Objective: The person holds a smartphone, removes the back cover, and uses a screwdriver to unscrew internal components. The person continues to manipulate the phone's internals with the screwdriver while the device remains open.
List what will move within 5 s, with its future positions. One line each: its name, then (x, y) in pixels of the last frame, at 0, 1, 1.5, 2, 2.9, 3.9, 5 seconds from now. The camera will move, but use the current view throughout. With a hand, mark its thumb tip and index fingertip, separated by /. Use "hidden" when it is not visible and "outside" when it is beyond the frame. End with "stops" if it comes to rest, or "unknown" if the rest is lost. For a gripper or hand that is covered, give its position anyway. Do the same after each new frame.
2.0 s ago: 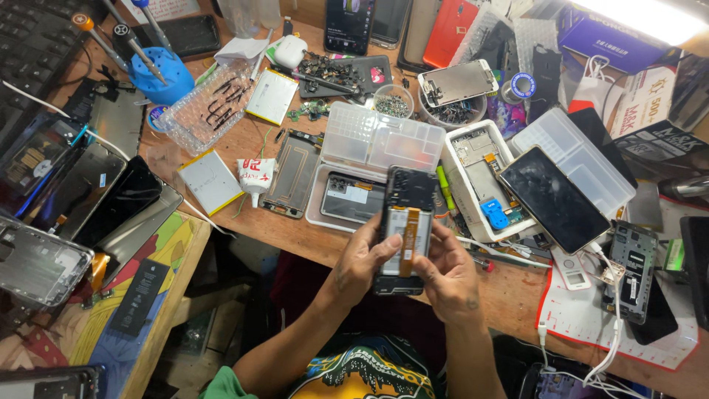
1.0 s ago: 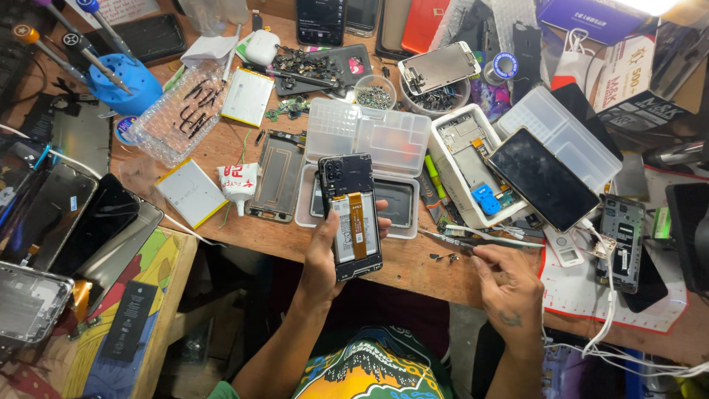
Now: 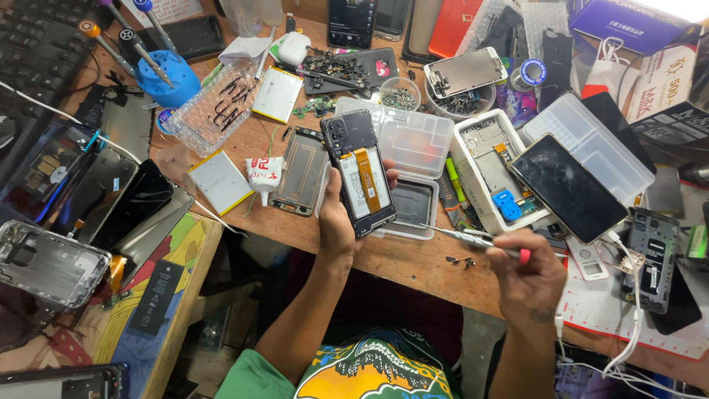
silver precision screwdriver with red cap: (465, 237) (433, 206) (431, 204) (428, 208) (429, 209) (425, 205) (434, 209)
right hand: (491, 247)/(501, 241) (428, 216)/(450, 199) (425, 214)/(446, 199) (416, 210)/(441, 207) (418, 221)/(438, 210) (416, 222)/(444, 195) (434, 219)/(452, 206)

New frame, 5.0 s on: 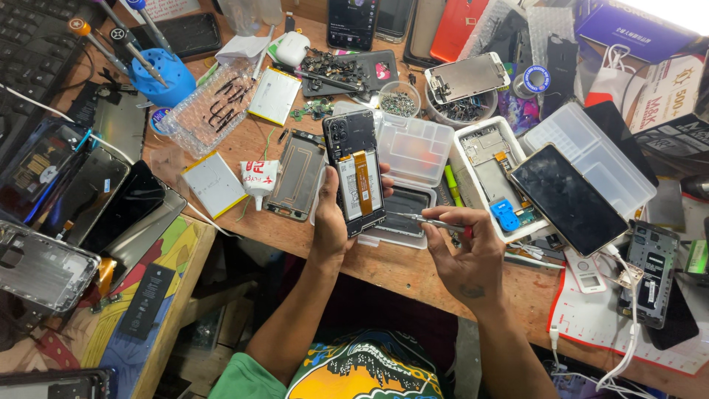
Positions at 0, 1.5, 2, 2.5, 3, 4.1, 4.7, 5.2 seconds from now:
silver precision screwdriver with red cap: (428, 221) (411, 210) (388, 222) (388, 225) (427, 208) (416, 230) stops
right hand: (428, 229)/(446, 217) (399, 214)/(411, 179) (384, 211)/(388, 184) (386, 211)/(389, 186) (418, 199)/(422, 186) (418, 237)/(431, 240) (413, 237)/(425, 235) (411, 234)/(426, 234)

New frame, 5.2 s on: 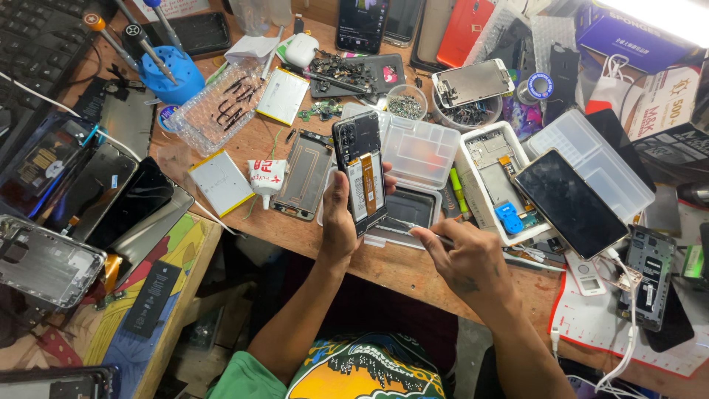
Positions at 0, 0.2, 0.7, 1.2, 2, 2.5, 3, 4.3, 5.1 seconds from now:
silver precision screwdriver with red cap: (419, 229) (420, 229) (421, 231) (422, 229) (437, 211) (393, 214) (415, 201) (413, 235) (399, 235)
right hand: (416, 234)/(431, 235) (421, 235)/(421, 231) (420, 241)/(422, 217) (423, 238)/(430, 214) (442, 223)/(451, 190) (392, 220)/(395, 212) (412, 207)/(415, 205) (404, 236)/(412, 231) (399, 241)/(401, 233)

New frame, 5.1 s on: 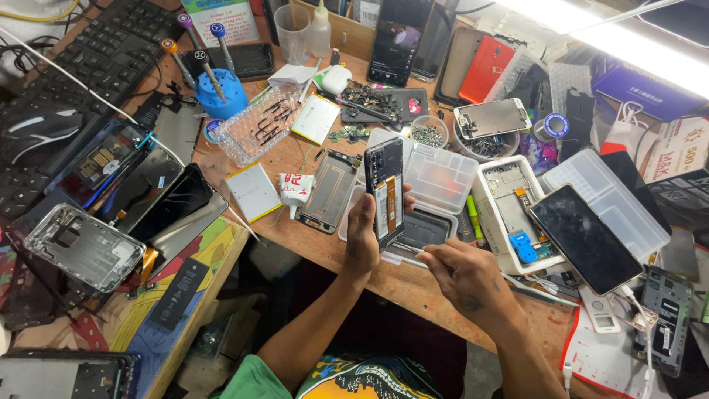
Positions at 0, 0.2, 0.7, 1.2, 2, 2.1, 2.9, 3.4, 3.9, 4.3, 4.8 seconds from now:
opened black smartphone with exposed battery: (384, 193) (385, 192) (385, 193) (384, 192) (385, 195) (398, 202) (403, 199) (395, 197) stops
silver precision screwdriver with red cap: (421, 254) (421, 253) (426, 252) (432, 253) (462, 245) (463, 242) (454, 264) (436, 259) (439, 258) (434, 255) (430, 253)
left hand: (364, 195)/(399, 183) (363, 194)/(399, 184) (364, 195)/(400, 183) (361, 193)/(397, 180) (361, 190)/(401, 183) (372, 190)/(417, 197) (380, 185)/(422, 193) (367, 187)/(414, 189) (365, 193)/(411, 188) (369, 204)/(410, 190) (368, 199)/(411, 190)
right hand: (421, 260)/(423, 252) (430, 263)/(419, 251) (425, 260)/(427, 242) (431, 266)/(425, 250) (456, 252)/(455, 237) (459, 249)/(457, 234) (448, 271)/(450, 263) (429, 265)/(429, 256) (431, 261)/(429, 248) (426, 255)/(428, 250) (417, 262)/(423, 241)

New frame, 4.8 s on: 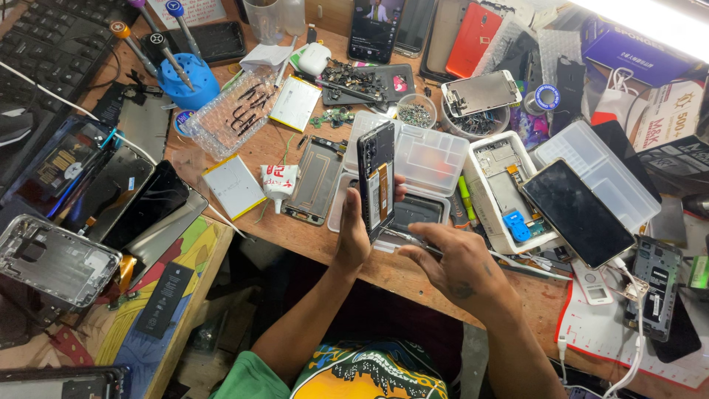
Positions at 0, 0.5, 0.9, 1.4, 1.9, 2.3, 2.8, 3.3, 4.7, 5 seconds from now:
opened black smartphone with exposed battery: (377, 181) (377, 182) (374, 182) (373, 181) (372, 182) (372, 182) (367, 182) (369, 181) (360, 179) (361, 180)
silver precision screwdriver with red cap: (415, 241) (417, 240) (422, 239) (423, 239) (424, 239) (448, 233) (402, 229) (386, 224) (422, 250) (421, 248)
left hand: (347, 189)/(394, 175) (350, 184)/(395, 176) (346, 184)/(393, 173) (348, 185)/(391, 173) (348, 184)/(390, 172) (349, 182)/(391, 173) (347, 188)/(384, 172) (349, 192)/(386, 176) (329, 181)/(379, 165) (332, 181)/(380, 166)
right hand: (403, 251)/(408, 229) (411, 243)/(411, 236) (415, 245)/(424, 231) (413, 246)/(425, 222) (417, 251)/(429, 221) (443, 241)/(448, 233) (392, 237)/(394, 231) (386, 233)/(389, 225) (416, 257)/(419, 244) (413, 253)/(417, 243)

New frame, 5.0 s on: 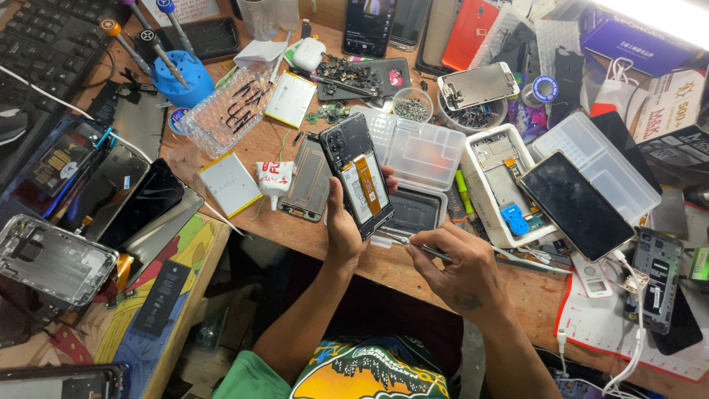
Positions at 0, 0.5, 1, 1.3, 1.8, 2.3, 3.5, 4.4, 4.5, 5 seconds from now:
silver precision screwdriver with red cap: (418, 245) (413, 243) (413, 242) (415, 245) (411, 245) (413, 245) (386, 222) (536, 275) hidden hidden
left hand: (327, 178)/(376, 163) (341, 184)/(383, 168) (341, 185)/(381, 170) (339, 183)/(380, 169) (337, 182)/(377, 167) (335, 182)/(376, 166) (333, 190)/(370, 167) (327, 183)/(370, 164) stops
right hand: (410, 250)/(414, 239) (409, 249)/(413, 244) (409, 251)/(413, 244) (409, 259)/(411, 231) (410, 247)/(413, 237) (411, 256)/(407, 229) (378, 233)/(386, 228) (531, 252)/(518, 237) (535, 275)/(522, 259) (494, 294)/(479, 272)

